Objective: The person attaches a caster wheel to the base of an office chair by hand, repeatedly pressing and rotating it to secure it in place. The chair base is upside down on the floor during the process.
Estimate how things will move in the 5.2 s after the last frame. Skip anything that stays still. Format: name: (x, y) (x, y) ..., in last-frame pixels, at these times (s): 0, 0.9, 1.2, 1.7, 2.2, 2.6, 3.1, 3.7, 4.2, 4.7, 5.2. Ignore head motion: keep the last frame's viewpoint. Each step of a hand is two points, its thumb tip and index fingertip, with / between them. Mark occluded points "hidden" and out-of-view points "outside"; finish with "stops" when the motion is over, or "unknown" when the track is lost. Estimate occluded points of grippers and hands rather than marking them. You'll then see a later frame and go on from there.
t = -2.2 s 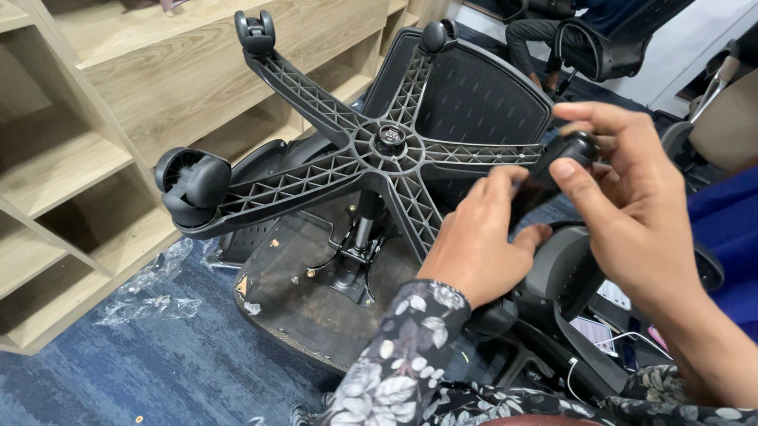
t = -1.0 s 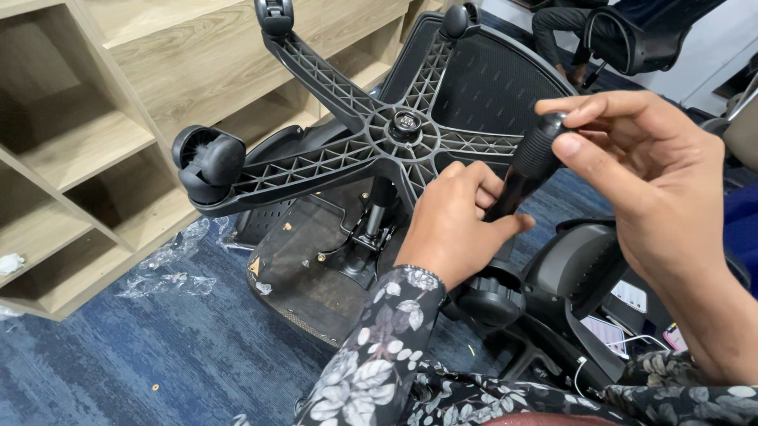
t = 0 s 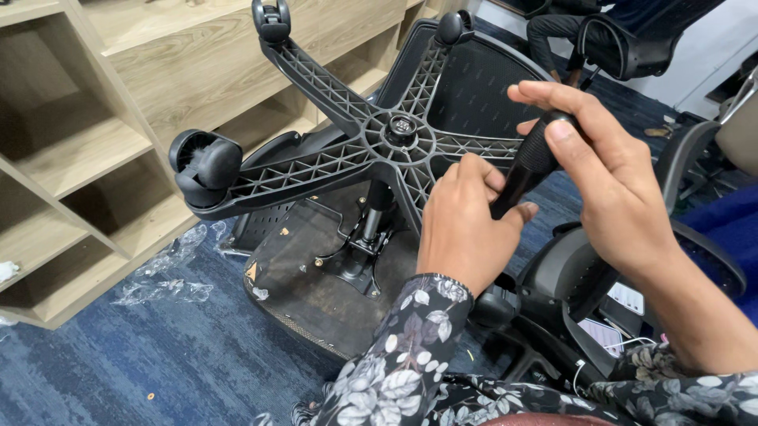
black ribbed-handle screwdriver: (529, 164) (508, 158) (526, 155) (531, 157) (537, 164) (548, 169) (557, 174) (557, 184) (561, 195) (551, 182) (530, 177)
left hand: (530, 205)/(493, 183) (534, 215)/(467, 196) (538, 223)/(478, 198) (530, 207)/(518, 169) (528, 209)/(529, 157) (524, 210)/(522, 180) (520, 207)/(536, 170) (562, 238)/(559, 178) (551, 236)/(523, 207) (528, 220)/(528, 185) (547, 224)/(490, 195)
right hand: (555, 128)/(524, 92) (519, 165)/(558, 112) (511, 154)/(552, 105) (528, 149)/(539, 117) (559, 128)/(574, 106) (554, 147)/(564, 127) (594, 145)/(576, 94) (593, 156)/(563, 102) (565, 149)/(590, 124) (573, 147)/(585, 118) (552, 155)/(580, 125)

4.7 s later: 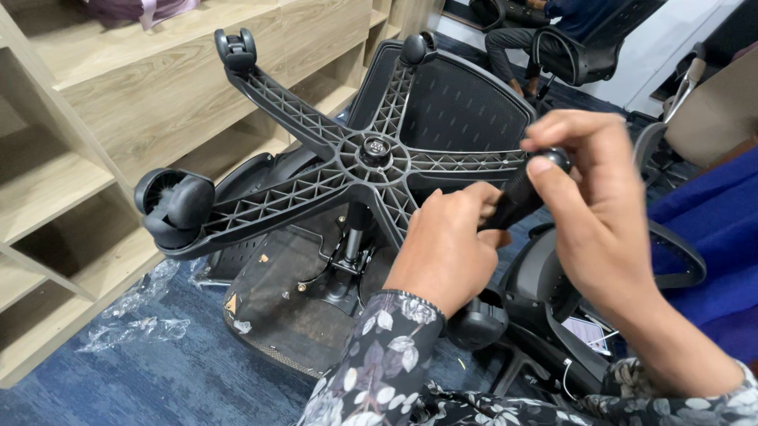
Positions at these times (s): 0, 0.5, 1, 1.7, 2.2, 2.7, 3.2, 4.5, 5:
black ribbed-handle screwdriver: (520, 196) (500, 193) (495, 203) (498, 193) (500, 176) (501, 202) (491, 179) (500, 194) (518, 190)
left hand: (502, 233)/(498, 199) (521, 237)/(463, 212) (505, 238)/(478, 199) (504, 229)/(483, 198) (478, 217)/(490, 169) (510, 238)/(467, 224) (480, 224)/(469, 198) (508, 232)/(492, 212) (510, 229)/(507, 188)
right hand: (537, 163)/(545, 136) (518, 172)/(542, 143) (498, 178)/(491, 151) (511, 170)/(496, 112) (533, 162)/(503, 117) (504, 174)/(469, 145) (530, 171)/(489, 119) (486, 171)/(476, 141) (539, 163)/(516, 117)

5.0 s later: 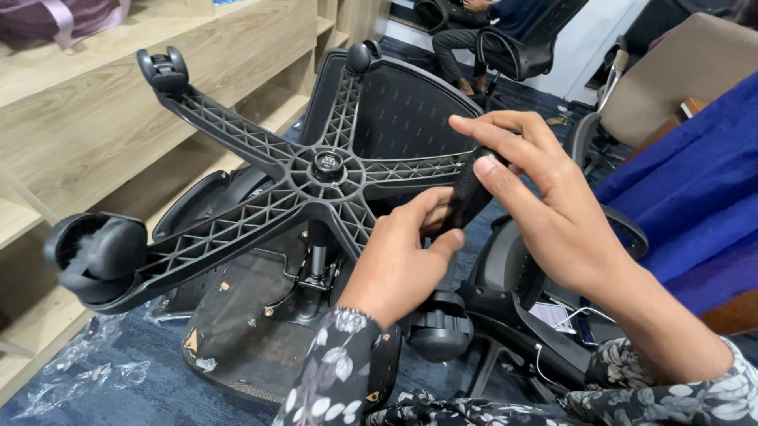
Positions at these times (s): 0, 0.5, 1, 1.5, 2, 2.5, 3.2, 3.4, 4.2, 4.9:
black ribbed-handle screwdriver: (468, 195) (466, 193) (482, 197) (479, 190) (488, 183) (479, 197) (486, 198) (475, 203) (464, 185) (494, 191)
left hand: (465, 233)/(459, 192) (468, 235)/(447, 193) (499, 234)/(487, 232) (476, 234)/(455, 213) (482, 223)/(484, 188) (492, 224)/(484, 197) (485, 237)/(467, 196) (493, 227)/(481, 211) (475, 228)/(464, 202) (465, 235)/(466, 197)
right hand: (483, 168)/(457, 124) (462, 180)/(455, 127) (502, 174)/(485, 138) (482, 183)/(468, 130) (520, 163)/(491, 111) (482, 175)/(469, 113) (483, 163)/(472, 104) (476, 172)/(469, 106) (472, 185)/(488, 112) (502, 181)/(503, 96)

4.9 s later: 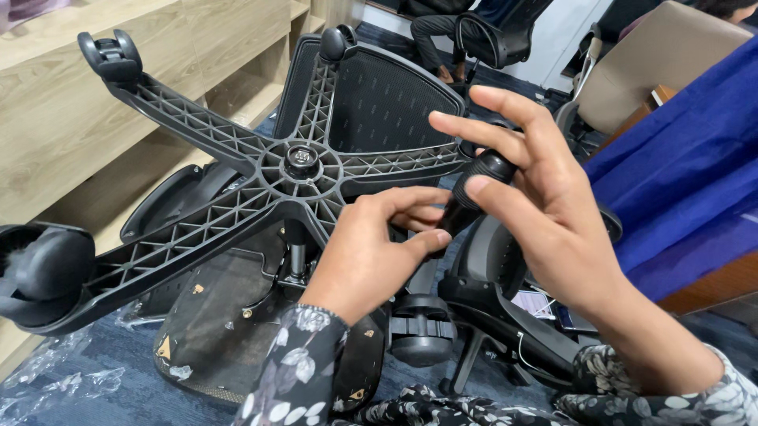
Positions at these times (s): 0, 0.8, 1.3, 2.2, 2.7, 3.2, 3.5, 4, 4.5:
black ribbed-handle screwdriver: (470, 195) (443, 194) (436, 210) (434, 203) (432, 197) (422, 195) (426, 195) (423, 183) (433, 195)
left hand: (442, 240)/(442, 200) (449, 236)/(431, 208) (437, 248)/(420, 210) (458, 239)/(418, 224) (444, 238)/(426, 219) (435, 228)/(430, 193) (452, 239)/(419, 206) (445, 230)/(422, 207) (442, 242)/(447, 193)
right hand: (478, 187)/(476, 94) (483, 177)/(480, 108) (439, 176)/(412, 136) (429, 174)/(411, 142) (445, 182)/(408, 126) (436, 170)/(400, 137) (427, 153)/(395, 124) (445, 138)/(399, 108) (435, 156)/(403, 124)

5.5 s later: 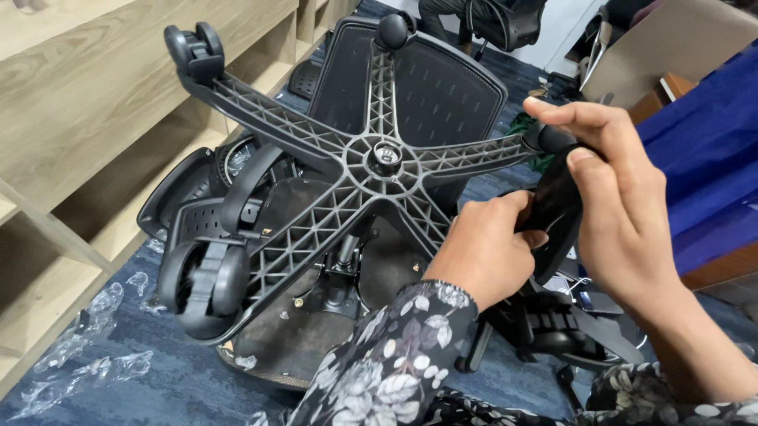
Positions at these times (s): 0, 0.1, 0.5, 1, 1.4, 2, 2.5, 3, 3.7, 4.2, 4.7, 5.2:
black ribbed-handle screwdriver: (552, 196) (552, 190) (566, 188) (585, 194) (600, 192) (568, 188) (578, 196) (580, 189) (583, 192) (592, 209) (575, 184) (576, 201)
left hand: (535, 236)/(537, 213) (543, 229)/(534, 209) (568, 224)/(529, 203) (578, 233)/(564, 212) (568, 229)/(575, 185) (567, 231)/(556, 180) (576, 228)/(553, 176) (583, 232)/(544, 215) (574, 233)/(545, 211) (558, 239)/(562, 213) (553, 241)/(537, 187) (564, 242)/(543, 197)
right hand: (589, 151)/(557, 118) (601, 151)/(563, 118) (587, 143)/(578, 120) (634, 154)/(600, 123) (654, 158)/(620, 106) (616, 168)/(594, 131) (627, 170)/(581, 145) (594, 185)/(589, 133) (603, 165)/(586, 122) (629, 193)/(600, 152) (622, 183)/(618, 127) (610, 187)/(582, 126)

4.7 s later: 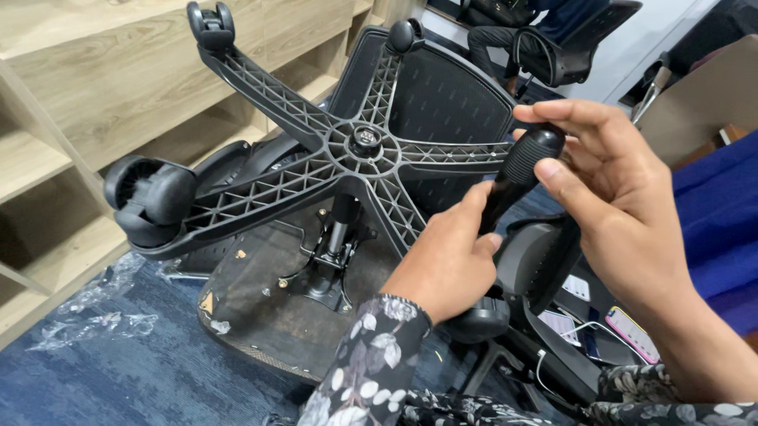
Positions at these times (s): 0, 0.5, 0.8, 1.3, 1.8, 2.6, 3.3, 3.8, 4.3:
black ribbed-handle screwdriver: (516, 175) (516, 192) (523, 190) (524, 178) (518, 188) (508, 178) (519, 179) (538, 182) (537, 186)
left hand: (501, 236)/(493, 183) (510, 237)/(497, 192) (500, 238)/(497, 205) (490, 239)/(503, 207) (514, 236)/(477, 212) (520, 230)/(482, 210) (502, 225)/(499, 188) (515, 238)/(523, 215) (534, 221)/(518, 181)
right hand: (545, 170)/(545, 116) (535, 173)/(514, 114) (561, 176)/(527, 121) (554, 156)/(536, 109) (527, 145)/(510, 111) (534, 151)/(507, 125) (557, 152)/(516, 130) (569, 167)/(533, 128) (564, 160)/(561, 123)

